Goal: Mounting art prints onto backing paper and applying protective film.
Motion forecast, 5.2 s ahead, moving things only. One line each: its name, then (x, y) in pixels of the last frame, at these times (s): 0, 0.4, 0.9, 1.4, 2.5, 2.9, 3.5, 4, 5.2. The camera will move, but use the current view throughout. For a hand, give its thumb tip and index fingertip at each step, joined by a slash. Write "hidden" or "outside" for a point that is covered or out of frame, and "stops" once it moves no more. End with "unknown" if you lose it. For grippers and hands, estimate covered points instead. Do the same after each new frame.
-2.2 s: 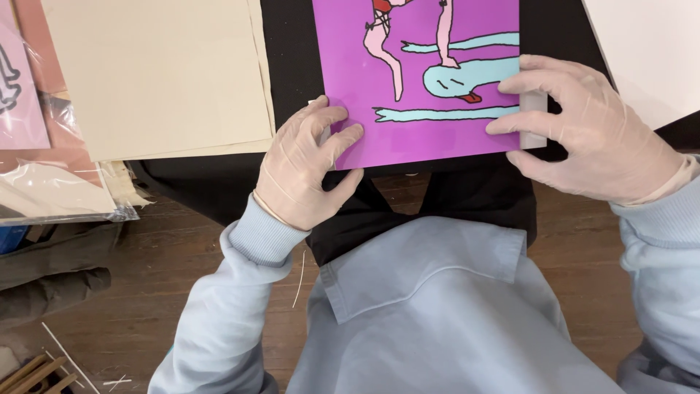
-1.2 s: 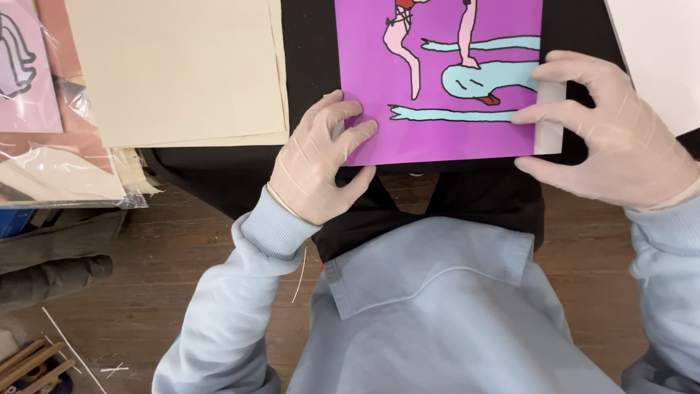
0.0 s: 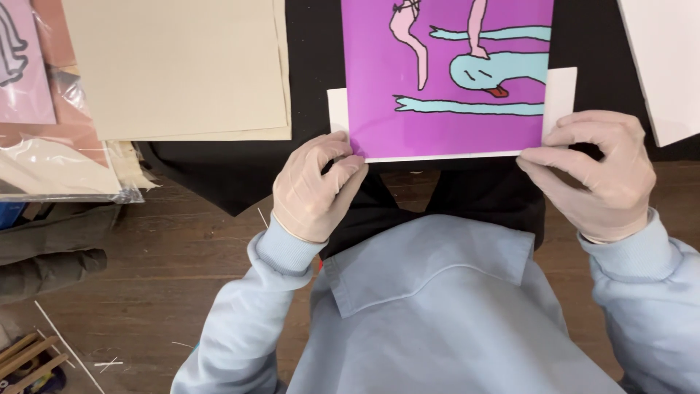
left hand: (364, 165)/(356, 163) (364, 165)/(356, 161) (363, 164)/(352, 162) (363, 167)/(374, 137) (367, 169)/(376, 143) (368, 168)/(382, 141) (366, 168)/(382, 140) (367, 167)/(377, 141) (367, 168)/(376, 144)
right hand: (525, 154)/(532, 151) (522, 155)/(529, 152) (523, 154)/(528, 152) (523, 154)/(528, 151) (523, 157)/(526, 140) (532, 158)/(538, 137) (534, 156)/(538, 137) (529, 159)/(533, 138) (529, 161)/(531, 139)

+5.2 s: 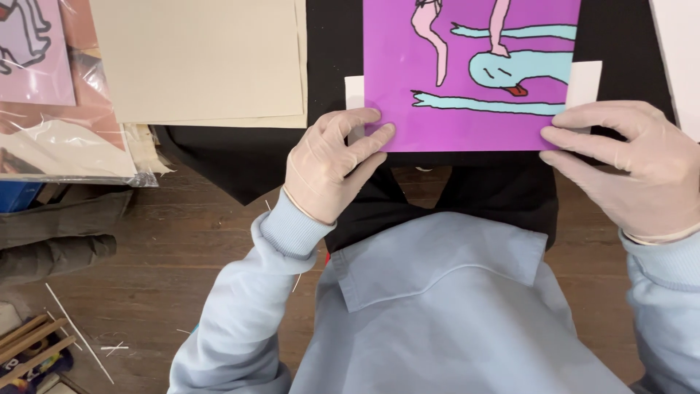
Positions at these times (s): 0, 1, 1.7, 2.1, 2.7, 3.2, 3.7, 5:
purple art print with cartoon figures: (467, 69) (466, 86) (463, 101) stops
left hand: (381, 155)/(392, 130) (373, 158)/(392, 127) (343, 141)/(387, 117) (368, 146)/(390, 118) (371, 147)/(390, 127) (371, 148)/(390, 129) (370, 149)/(390, 130) (374, 153)/(392, 125)
right hand: (548, 152)/(552, 129) (564, 153)/(558, 131) (557, 152)/(556, 126) (553, 126)/(562, 110) (550, 142)/(555, 129) (551, 144)/(554, 130) (547, 141)/(555, 129) (557, 152)/(554, 131)

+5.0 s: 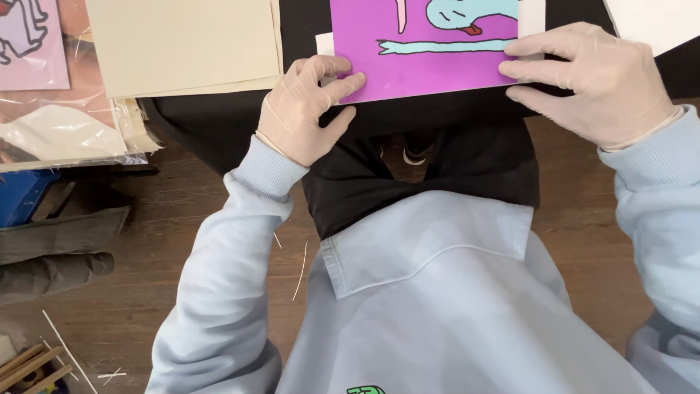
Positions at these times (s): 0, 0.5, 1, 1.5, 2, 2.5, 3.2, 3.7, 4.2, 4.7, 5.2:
purple art print with cartoon figures: (425, 46) (429, 43) (430, 36) (442, 1) stops
white rectangular board: (656, 22) (656, 22) (656, 22) (656, 22) (656, 22) (656, 22) (656, 22) (656, 22) (641, 0) (623, 49) (462, 108)
left hand: (349, 111)/(362, 79) (368, 102)/(360, 93) (374, 99)/(368, 83) (410, 86)/(396, 67) (428, 74)/(425, 46) (435, 74)/(426, 51) (429, 72)/(435, 52) (442, 64)/(455, 39) (435, 62)/(435, 26) (428, 61)/(431, 21) (403, 38)/(411, 25)
right hand: (515, 91)/(508, 68) (531, 90)/(510, 77) (513, 93)/(505, 76) (483, 101)/(481, 70) (471, 83)/(458, 63) (469, 25)/outside outside outside (630, 65)/outside (633, 117)/(658, 67) (514, 149)/(489, 93)

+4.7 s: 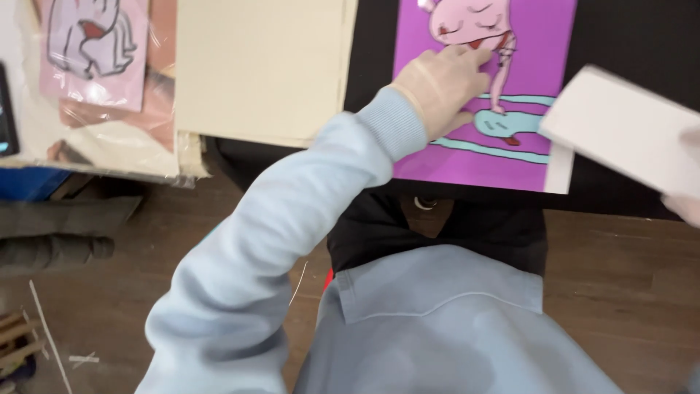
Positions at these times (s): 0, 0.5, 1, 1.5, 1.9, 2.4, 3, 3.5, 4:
white rectangular board: (640, 137) (494, 170) (481, 149) (479, 151) (483, 154) (495, 152) (480, 152) stops
left hand: (469, 122)/(477, 89) (447, 96)/(457, 87) (453, 97)/(462, 89) (463, 133)/(470, 95) (462, 134)/(470, 99) (462, 133)/(479, 93) (459, 128)/(467, 91) (471, 141)/(489, 113) (463, 186)/(481, 153)
right hand: (643, 198)/(670, 158) (535, 213)/(520, 161) (513, 190)/(500, 142) (512, 192)/(501, 142) (515, 195)/(504, 145) (591, 158)/(577, 132) (510, 184)/(499, 161) (516, 182)/(498, 162) (506, 132)/(491, 105)

